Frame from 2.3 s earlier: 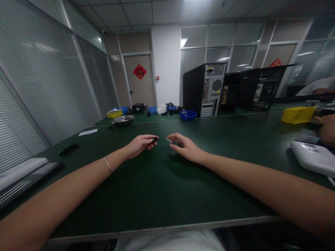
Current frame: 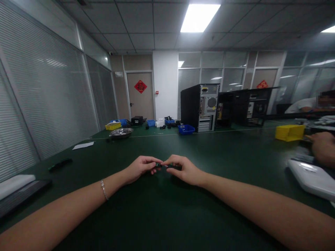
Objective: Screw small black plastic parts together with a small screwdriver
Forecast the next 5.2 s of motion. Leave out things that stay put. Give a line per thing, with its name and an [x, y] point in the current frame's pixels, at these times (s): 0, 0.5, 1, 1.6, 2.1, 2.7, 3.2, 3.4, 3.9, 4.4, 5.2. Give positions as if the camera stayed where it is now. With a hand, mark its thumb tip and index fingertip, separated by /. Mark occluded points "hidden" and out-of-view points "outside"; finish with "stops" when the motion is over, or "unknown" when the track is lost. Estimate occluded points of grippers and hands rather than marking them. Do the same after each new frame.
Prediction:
small black plastic part: [158, 165] [154, 161] [157, 160] [158, 163] [157, 164] [157, 164] [154, 164] [155, 173] [158, 170] [157, 163] [160, 166]
left hand: [157, 164]/[163, 163] [155, 159]/[158, 158] [155, 162]/[159, 154] [156, 165]/[159, 160] [155, 166]/[159, 161] [154, 165]/[158, 160] [153, 164]/[156, 161] [156, 173]/[161, 168] [160, 179]/[163, 165] [157, 170]/[162, 156] [157, 167]/[163, 164]

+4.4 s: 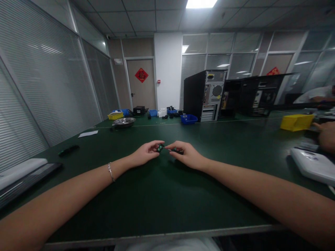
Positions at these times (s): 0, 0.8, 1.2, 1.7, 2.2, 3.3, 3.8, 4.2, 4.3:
small black plastic part: [160, 149] [163, 152] [162, 157] [160, 148] [163, 148] [165, 153] [100, 131] hidden hidden
left hand: [160, 155]/[165, 143] [160, 152]/[166, 150] [161, 161]/[168, 156] [159, 151]/[164, 146] [162, 150]/[166, 145] [166, 158]/[168, 153] [108, 130]/[109, 126] unknown
right hand: [172, 154]/[166, 149] [172, 155]/[166, 150] [173, 153]/[167, 149] [171, 163]/[167, 158] [171, 154]/[169, 153] stops

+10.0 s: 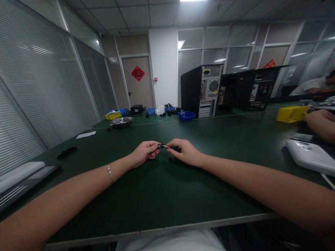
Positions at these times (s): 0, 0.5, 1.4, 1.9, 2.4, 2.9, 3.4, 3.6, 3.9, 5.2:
left hand: [159, 146]/[163, 147] [158, 144]/[164, 146] [158, 145]/[164, 147] [158, 145]/[164, 147] [158, 144]/[160, 145] [155, 139]/[157, 142] [158, 143]/[162, 148] [159, 144]/[160, 148] [158, 143]/[158, 148] [158, 142]/[160, 147]

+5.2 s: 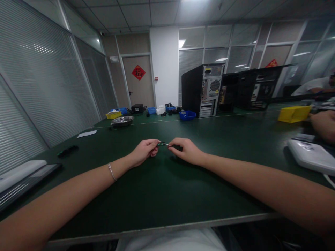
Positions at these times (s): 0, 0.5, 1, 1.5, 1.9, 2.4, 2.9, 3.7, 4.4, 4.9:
left hand: [159, 141]/[161, 146] [158, 141]/[159, 148] [159, 141]/[159, 149] [159, 142]/[159, 149] [159, 143]/[161, 149] [159, 143]/[161, 150] [159, 142]/[162, 145] [160, 144]/[162, 139] [161, 145]/[166, 142] [160, 143]/[163, 143]

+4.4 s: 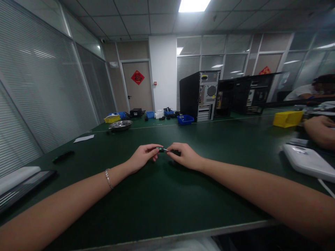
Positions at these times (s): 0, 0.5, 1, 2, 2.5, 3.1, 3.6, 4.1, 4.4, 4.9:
small black plastic part: [161, 150] [159, 150] [160, 167] [157, 162] [155, 152] [156, 150] [159, 150] [161, 152] stops
tiny green circuit board: hidden hidden hidden hidden [162, 165] [164, 159] [166, 154] [165, 149] [165, 150] [162, 153]
left hand: [159, 150]/[164, 147] [158, 149]/[161, 148] [164, 162]/[167, 162] [163, 158]/[162, 159] [159, 148]/[160, 150] [157, 147]/[160, 145] [158, 150]/[162, 146] [160, 151]/[161, 149] [159, 149]/[159, 147] [161, 151]/[162, 149]

